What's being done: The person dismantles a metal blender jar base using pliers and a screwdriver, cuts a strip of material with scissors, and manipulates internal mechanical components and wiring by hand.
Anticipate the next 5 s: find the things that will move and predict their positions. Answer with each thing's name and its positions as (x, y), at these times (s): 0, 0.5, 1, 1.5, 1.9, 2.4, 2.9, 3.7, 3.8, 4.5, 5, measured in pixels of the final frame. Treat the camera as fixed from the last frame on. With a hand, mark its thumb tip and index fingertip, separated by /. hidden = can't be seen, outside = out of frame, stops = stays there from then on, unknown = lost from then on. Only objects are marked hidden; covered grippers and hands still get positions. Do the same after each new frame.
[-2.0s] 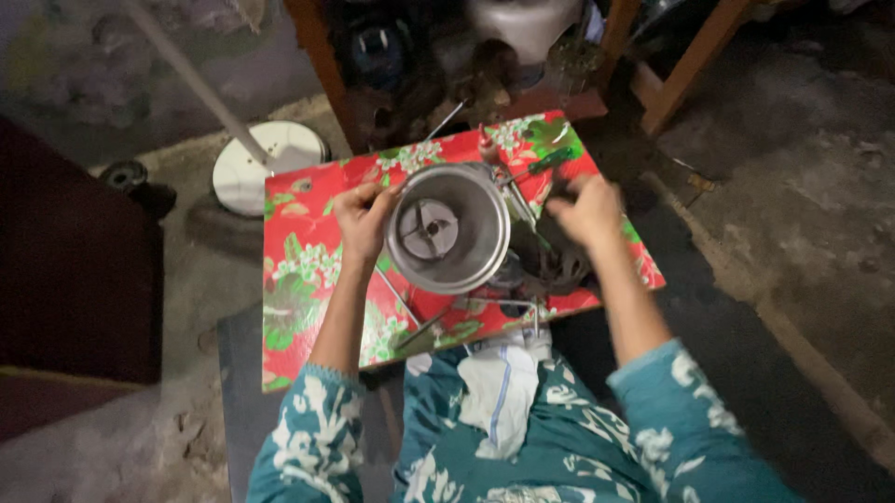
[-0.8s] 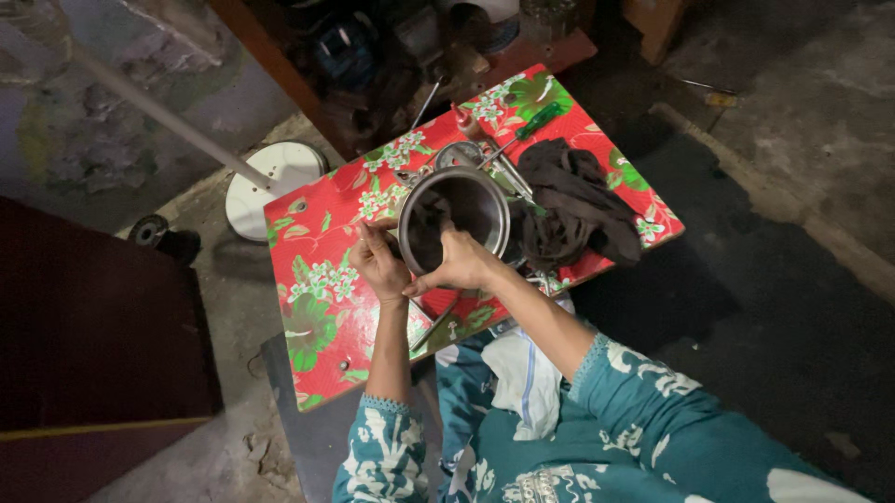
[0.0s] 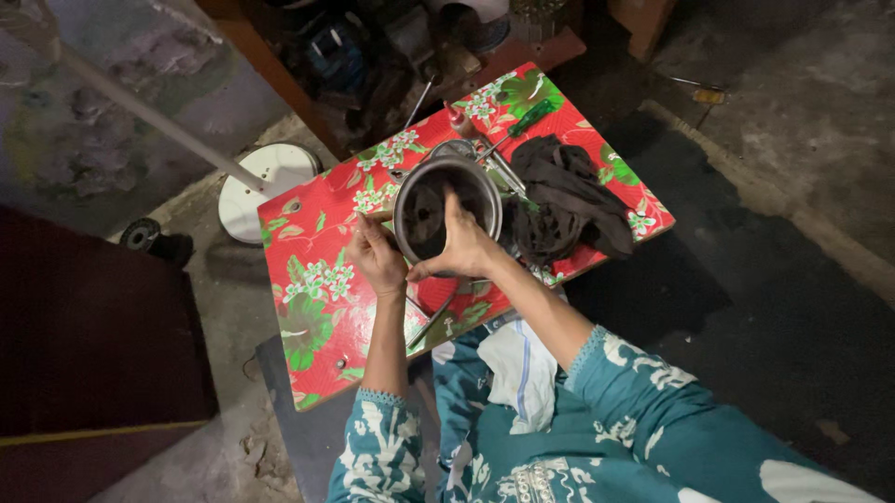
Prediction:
steel blender jar: (447, 212) (439, 210) (441, 215) (441, 212) (442, 215) (440, 214) (438, 212) (414, 197) (413, 199) (420, 213) (414, 215)
left hand: (362, 217)/(392, 223) (355, 217)/(385, 221) (357, 217)/(388, 220) (357, 216)/(387, 217) (360, 217)/(389, 218) (358, 216)/(389, 218) (356, 213)/(384, 214) (328, 230)/(363, 203) (330, 225)/(360, 203) (371, 214)/(379, 213) (371, 233)/(393, 244)
right hand: (414, 279)/(454, 183) (405, 279)/(446, 178) (410, 279)/(445, 195) (414, 277)/(446, 190) (415, 281)/(438, 190) (411, 274)/(437, 173) (403, 270)/(432, 199) (491, 207)/(474, 172) (469, 231)/(470, 170) (410, 253)/(446, 187) (398, 254)/(438, 187)

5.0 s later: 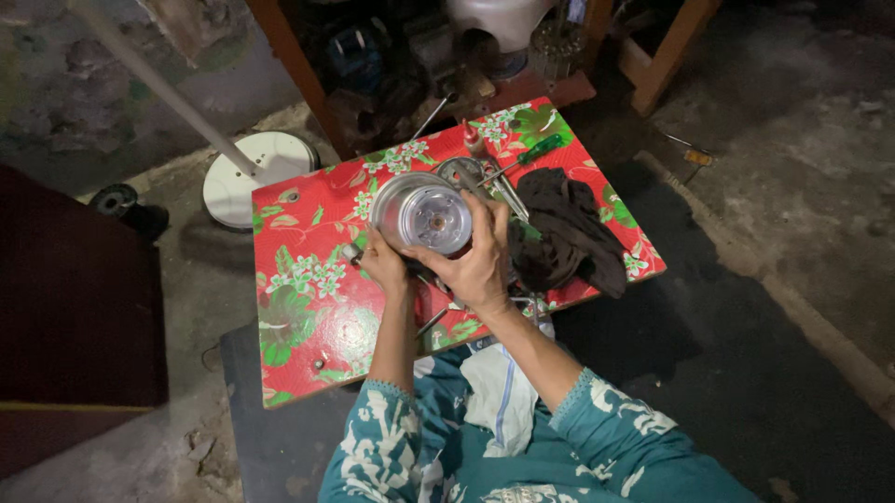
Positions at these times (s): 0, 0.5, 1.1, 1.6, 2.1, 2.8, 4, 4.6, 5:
steel blender jar: (422, 217) (407, 221) (410, 219) (413, 218) (412, 215) stops
left hand: (370, 228)/(390, 243) (354, 230)/(372, 232) (354, 229)/(374, 243) (359, 230)/(380, 241) (356, 227)/(379, 240) (355, 228)/(378, 241) (355, 226)/(381, 235) (356, 224)/(381, 242) (355, 226)/(382, 233)
right hand: (409, 251)/(462, 192) (519, 179)/(510, 180) (470, 165)/(474, 160) (479, 166)/(473, 161) (478, 172)/(471, 166) (475, 171)/(479, 164) (419, 217)/(418, 202) (422, 227)/(419, 203) (420, 225)/(420, 210)

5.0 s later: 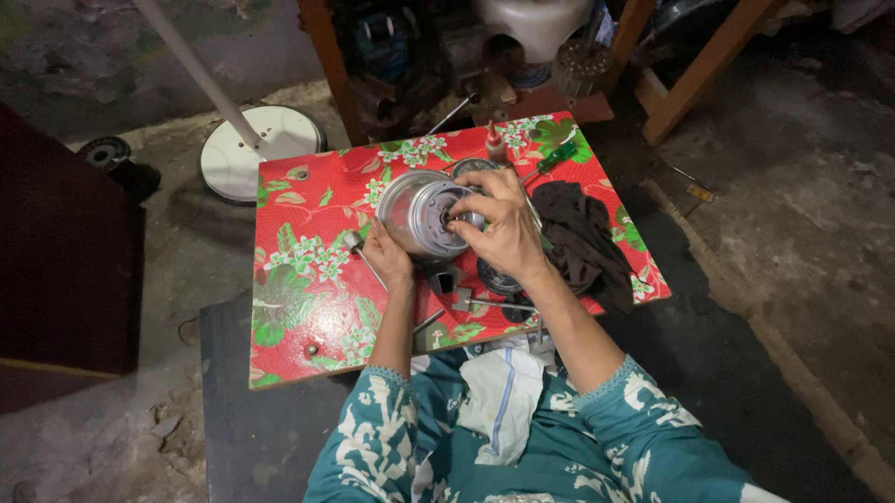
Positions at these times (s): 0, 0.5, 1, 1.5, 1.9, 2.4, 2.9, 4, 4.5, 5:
right hand: (454, 229)/(456, 214) (454, 230)/(458, 213) (452, 231)/(457, 214) (503, 200)/(516, 188) (515, 224)/(524, 231) (510, 233)/(519, 234) (517, 231)/(524, 232) (520, 227)/(524, 229) (518, 226)/(523, 229) (513, 205)/(525, 199)

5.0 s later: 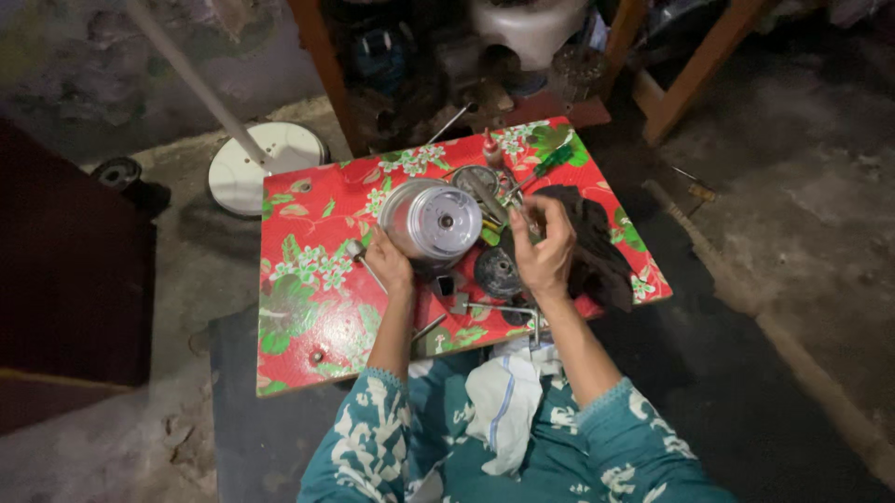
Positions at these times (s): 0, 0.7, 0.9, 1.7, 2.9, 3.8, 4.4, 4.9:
left hand: (376, 229)/(397, 240) (379, 225)/(400, 244) (378, 225)/(401, 241) (376, 224)/(397, 231) (410, 219)/(394, 215) (380, 239)/(375, 233) (373, 253)/(388, 240) (380, 243)/(390, 232)
right hand: (511, 208)/(523, 201) (450, 225)/(451, 212) (449, 221)/(452, 208) (489, 183)/(491, 173) (480, 197)/(474, 195) (436, 278)/(417, 249) (523, 202)/(523, 199) (503, 227)/(505, 220)

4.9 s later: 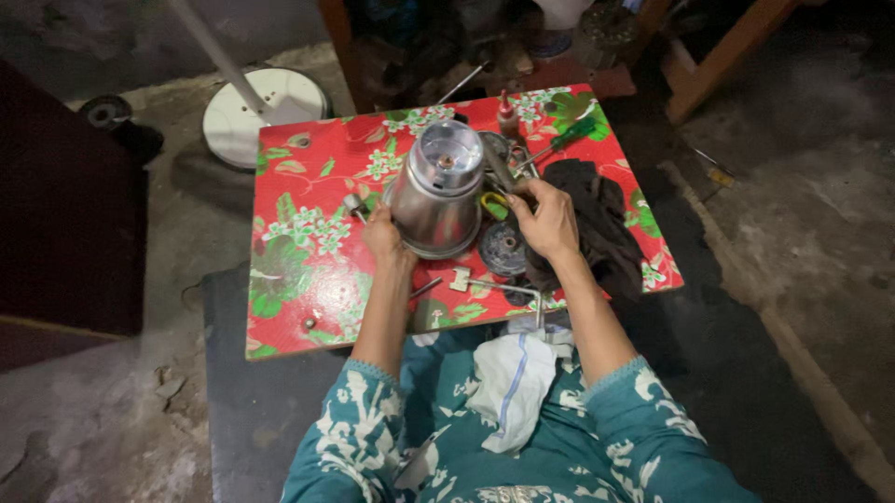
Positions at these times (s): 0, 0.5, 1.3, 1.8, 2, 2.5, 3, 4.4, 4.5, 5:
steel blender jar: (438, 191) (426, 194) (430, 200) (428, 199) (428, 201) (429, 197) (432, 197) (434, 200) (433, 199) (421, 181)
olive-handled pliers: (491, 190) (491, 190) (490, 184) (497, 169) (500, 161) (510, 140) (531, 108) (513, 82) (515, 81) (560, 140)
left hand: (380, 203)/(391, 192) (374, 206)/(377, 213) (372, 203)/(378, 208) (368, 198)/(382, 208) (367, 200)/(381, 207) (369, 198)/(385, 205) (373, 195)/(388, 212) (373, 193)/(387, 216) (372, 193)/(386, 217) (379, 204)/(380, 199)
right hand: (512, 197)/(515, 189) (522, 219)/(535, 202) (483, 197)/(485, 152) (474, 202)/(475, 185) (472, 184)/(476, 172) (505, 127)/(524, 117) (517, 85)/(551, 76) (511, 47)/(514, 30) (509, 44)/(512, 29) (595, 103)/(595, 107)

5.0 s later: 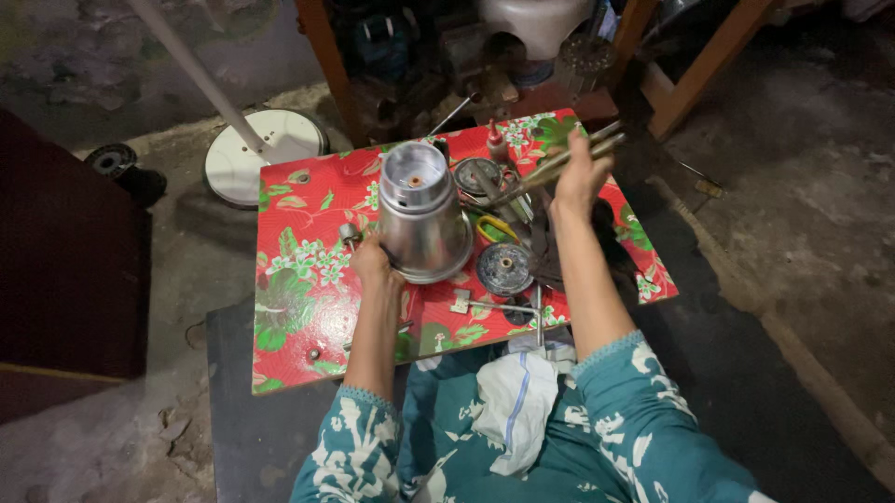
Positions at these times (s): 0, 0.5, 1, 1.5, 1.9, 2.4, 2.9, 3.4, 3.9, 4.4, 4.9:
steel blender jar: (420, 212) (417, 152) (386, 157) (394, 167) (422, 165) (429, 168) (429, 168) (429, 168) (429, 168) (429, 168) (435, 175)
metal blender blade with shaft: hidden (419, 247) (419, 247) (419, 247) (450, 260) (473, 242) (466, 246) (469, 253) (469, 260) (463, 248) (459, 273)
olive-handled pliers: (548, 168) (518, 202) (504, 221) (523, 211) stops
left hand: (380, 235)/(381, 230) (340, 157)/(354, 165) (404, 147)/(388, 149) (440, 190)/(423, 184) (462, 204)/(452, 189) (440, 244)/(447, 225) (452, 243)/(454, 232) (452, 248)/(457, 238) (465, 265)/(456, 239) (447, 250)/(451, 243) (448, 268)/(445, 266)
right hand: (579, 132)/(580, 136) (517, 169)/(526, 170) (508, 213)/(540, 188) (428, 260)/(444, 263) (459, 264)/(456, 268) (498, 258)/(494, 259) (488, 250)/(482, 258) (477, 257)/(476, 250) (483, 248)/(480, 256) (482, 250)/(489, 238) (466, 182)/(458, 191)

